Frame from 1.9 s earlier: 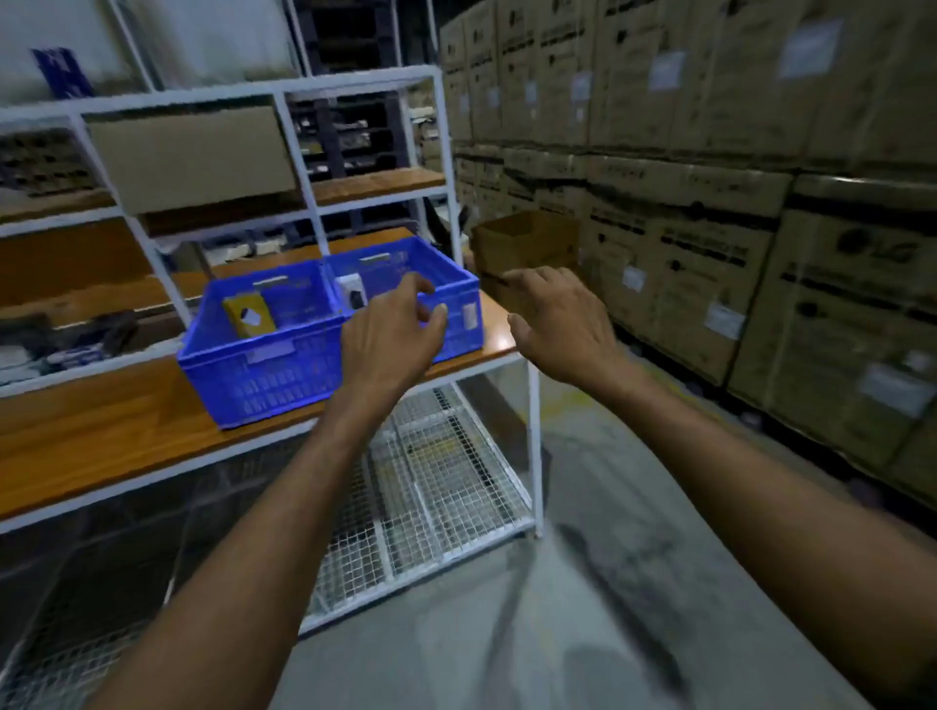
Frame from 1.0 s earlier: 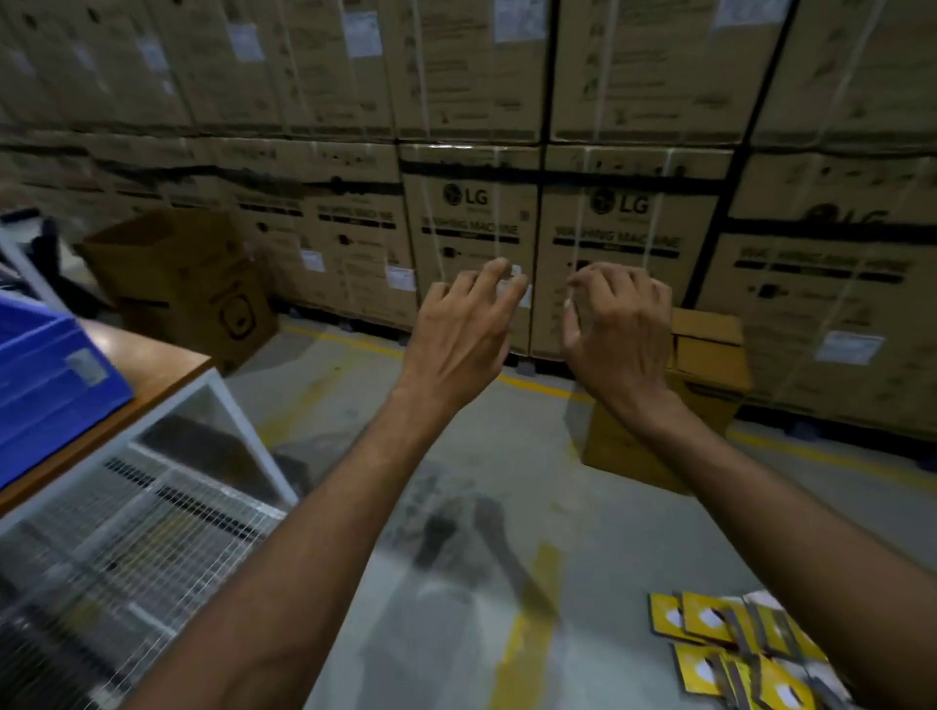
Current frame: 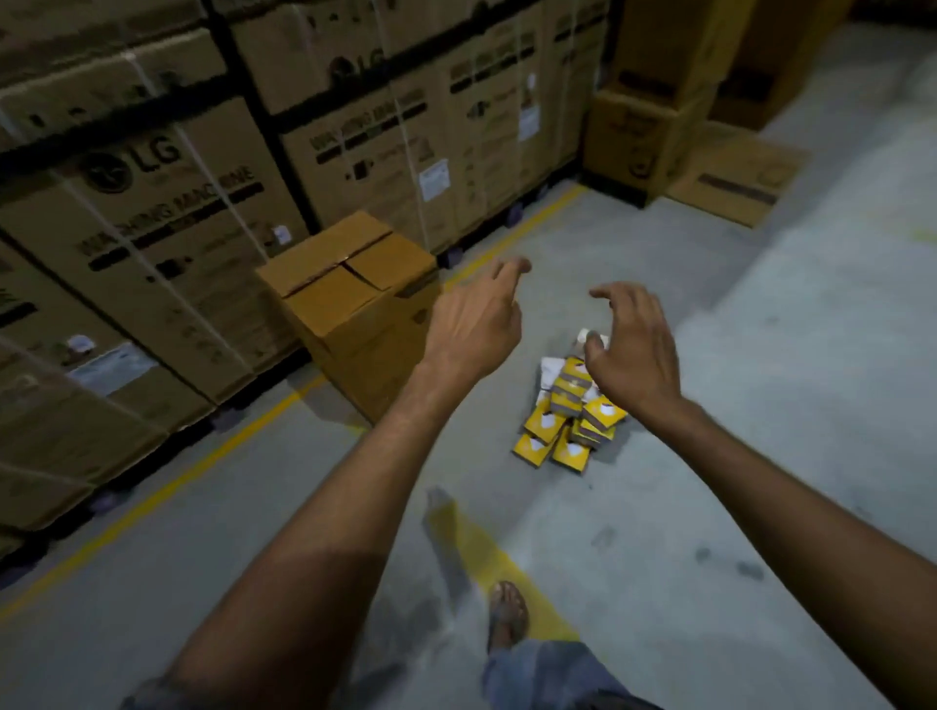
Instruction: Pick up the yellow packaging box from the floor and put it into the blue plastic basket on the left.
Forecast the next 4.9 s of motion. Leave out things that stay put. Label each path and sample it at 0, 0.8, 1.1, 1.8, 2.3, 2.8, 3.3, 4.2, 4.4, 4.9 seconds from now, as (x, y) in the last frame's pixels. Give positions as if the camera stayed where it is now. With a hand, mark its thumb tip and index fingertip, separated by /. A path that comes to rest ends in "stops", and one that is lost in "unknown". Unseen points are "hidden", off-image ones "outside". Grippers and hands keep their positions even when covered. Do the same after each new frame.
pair of yellow and grey boxes: (539, 435) (539, 435) (539, 435) (546, 424) (545, 434) (547, 430) (540, 415) (550, 401) (551, 395) (548, 366)
pair of yellow and grey boxes: (602, 416) (602, 416) (602, 416) (602, 416) (602, 416) (602, 416) (602, 416) (604, 416) (601, 412) (602, 390)
left hand: (511, 296)/(526, 262) (509, 322)/(520, 313) (494, 360)/(499, 360) (532, 422)/(533, 420) (536, 425)/(529, 438) (543, 440)/(538, 441) (532, 434)/(533, 420) (540, 420)/(541, 399) (543, 414)/(544, 394) (538, 390)/(538, 367)
right hand: (601, 338)/(600, 296) (560, 371)/(563, 345) (534, 395)/(542, 377) (540, 431)/(556, 430) (539, 445)/(541, 447) (546, 445)/(551, 442) (557, 438)/(557, 436) (600, 411)/(613, 434) (599, 412)/(615, 425) (582, 403)/(597, 394)

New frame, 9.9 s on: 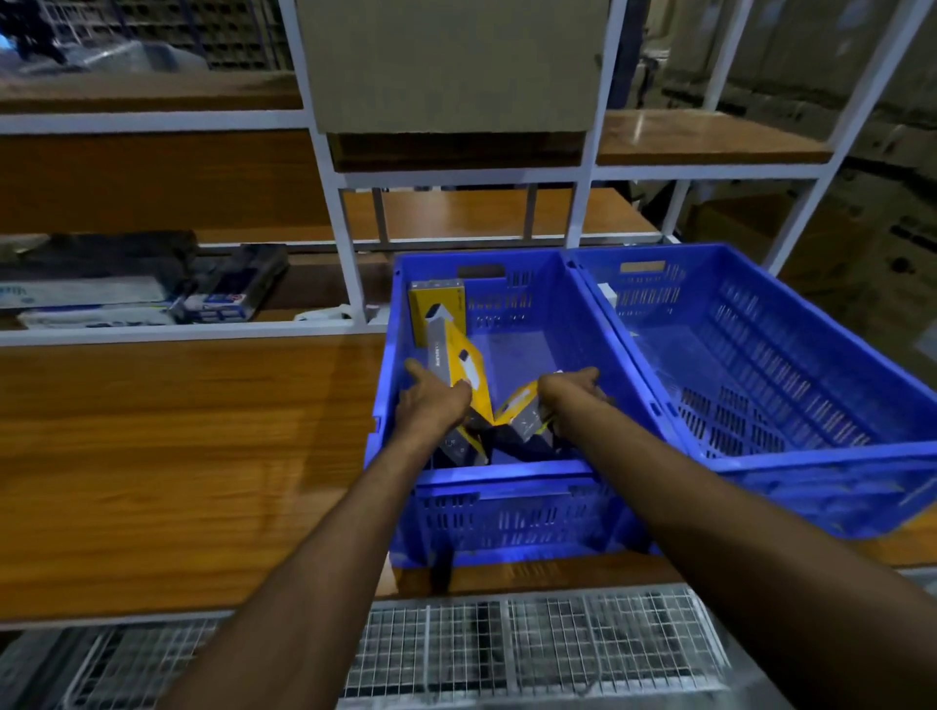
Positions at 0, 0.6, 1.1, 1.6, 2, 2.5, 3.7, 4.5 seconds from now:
pair of yellow and grey boxes: (458, 378) (462, 421) (460, 453) (460, 453) (460, 453) (460, 453) hidden hidden
left hand: (464, 388)/(423, 374) (460, 443)/(437, 414) (471, 428)/(472, 389) (521, 405)/(511, 353) (666, 561)/(654, 477) outside unknown
right hand: (589, 374)/(597, 392) (548, 423)/(563, 437) (558, 420)/(565, 408) (567, 397)/(581, 376) (726, 585)/(737, 536) outside unknown

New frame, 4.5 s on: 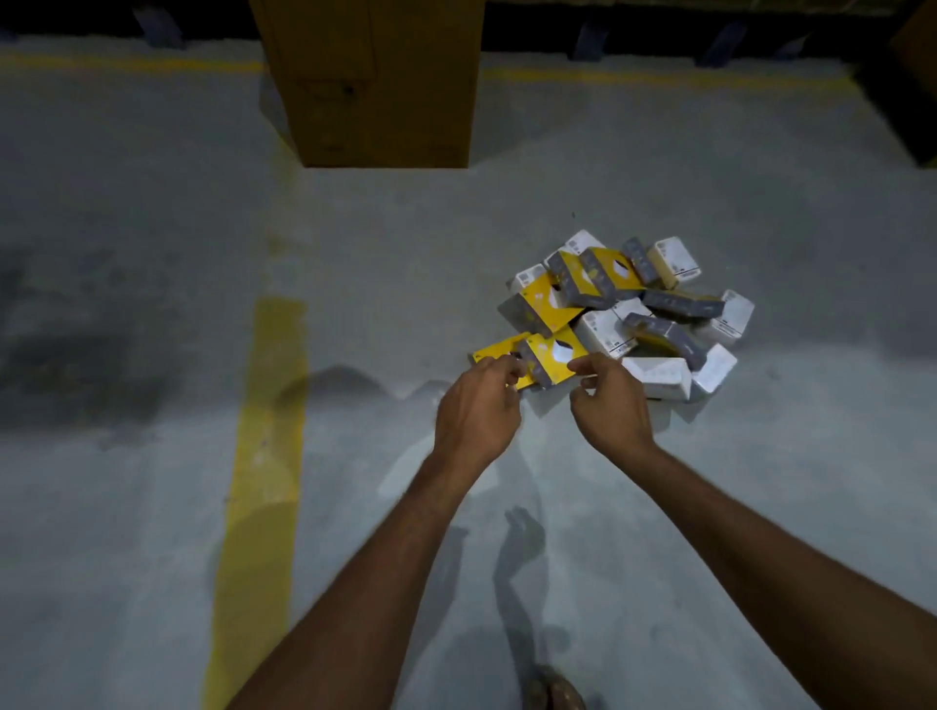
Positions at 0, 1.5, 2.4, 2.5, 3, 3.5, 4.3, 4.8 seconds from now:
pair of yellow and grey boxes: (531, 359) (502, 310) (503, 285) (493, 285) (488, 290) (448, 256) hidden hidden
pair of yellow and grey boxes: (558, 293) (558, 293) (556, 298) (555, 296) (558, 298) (532, 268) hidden hidden
left hand: (509, 390)/(521, 370) (476, 307)/(478, 325) (500, 320)/(484, 303) (495, 320)/(478, 303) (492, 320)/(472, 303) (466, 288)/(440, 271) unknown
right hand: (579, 393)/(569, 370) (532, 326)/(519, 326) (574, 283)/(567, 307) (568, 282)/(555, 299) (562, 288)/(550, 299) (521, 268)/(551, 260) unknown

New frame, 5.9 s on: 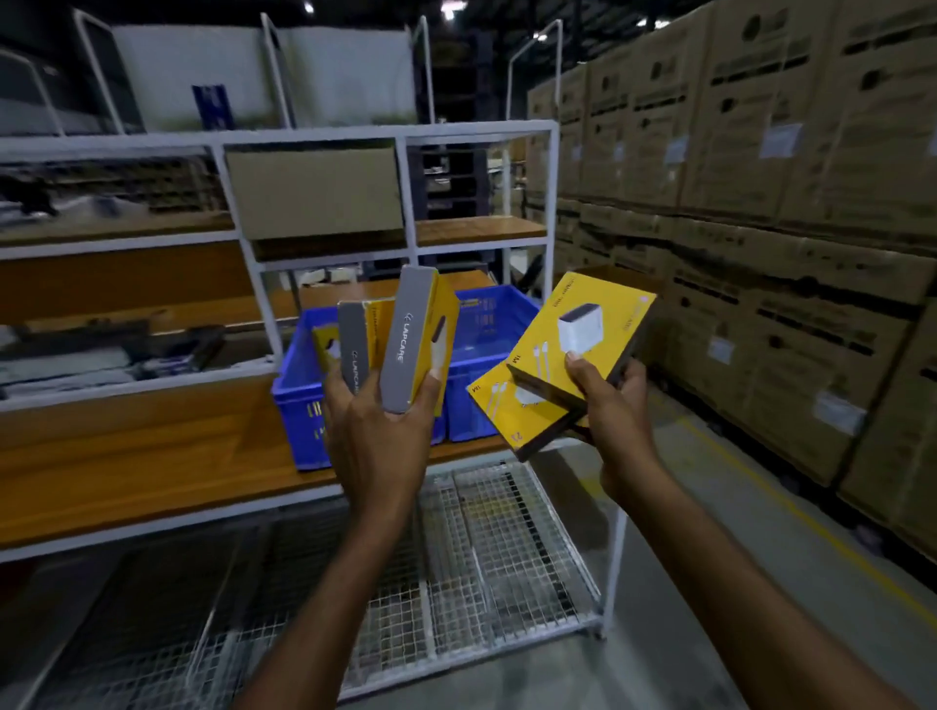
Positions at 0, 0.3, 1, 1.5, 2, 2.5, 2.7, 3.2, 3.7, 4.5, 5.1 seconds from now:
pair of yellow and grey boxes: (398, 340) (346, 307) (305, 302) (311, 345) (314, 364) (314, 364) (314, 364) (314, 364) hidden hidden hidden
pair of yellow and grey boxes: (562, 359) (469, 311) (365, 307) (363, 357) (355, 355) (362, 365) (362, 365) (362, 365) hidden hidden hidden
left hand: (434, 372)/(398, 371) (371, 336)/(339, 337) (333, 316)/(323, 335) (333, 357)/(313, 352) (340, 360)/(327, 347) (403, 340)/(397, 329) (464, 368)/(457, 356) (637, 481)/(636, 441) outside unknown
right hand: (571, 352)/(592, 348) (468, 305)/(488, 307) (370, 308)/(395, 303) (377, 347)/(395, 352) (381, 350)/(387, 351) (448, 337)/(450, 335) (509, 368)/(510, 365) (726, 499)/(732, 476) unknown

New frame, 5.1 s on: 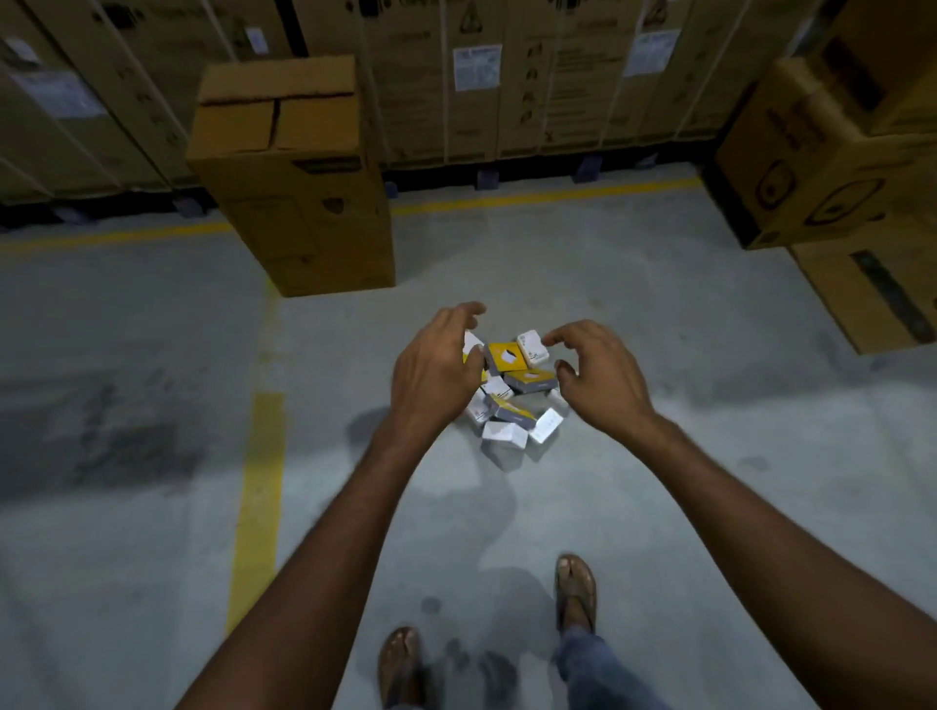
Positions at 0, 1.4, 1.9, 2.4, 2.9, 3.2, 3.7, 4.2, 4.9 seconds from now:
pair of yellow and grey boxes: (511, 411) (502, 400) (471, 385) (474, 386) (476, 390) (470, 370) (406, 284) (114, 188) hidden
pair of yellow and grey boxes: (518, 369) (513, 371) (512, 373) (516, 374) (515, 378) (506, 357) (503, 243) (353, 130) hidden
left hand: (475, 349)/(482, 309) (497, 402)/(493, 393) (474, 389)/(459, 365) (480, 387)/(470, 374) (483, 391)/(461, 386) (472, 387)/(459, 369) (441, 282)/(419, 300) (167, 226)/(122, 259) unknown
right hand: (570, 365)/(550, 343) (523, 386)/(522, 373) (499, 364)/(489, 354) (508, 367)/(495, 356) (513, 369)/(507, 362) (525, 358)/(519, 355) (504, 239)/(524, 246) (330, 151)/(377, 151) unknown

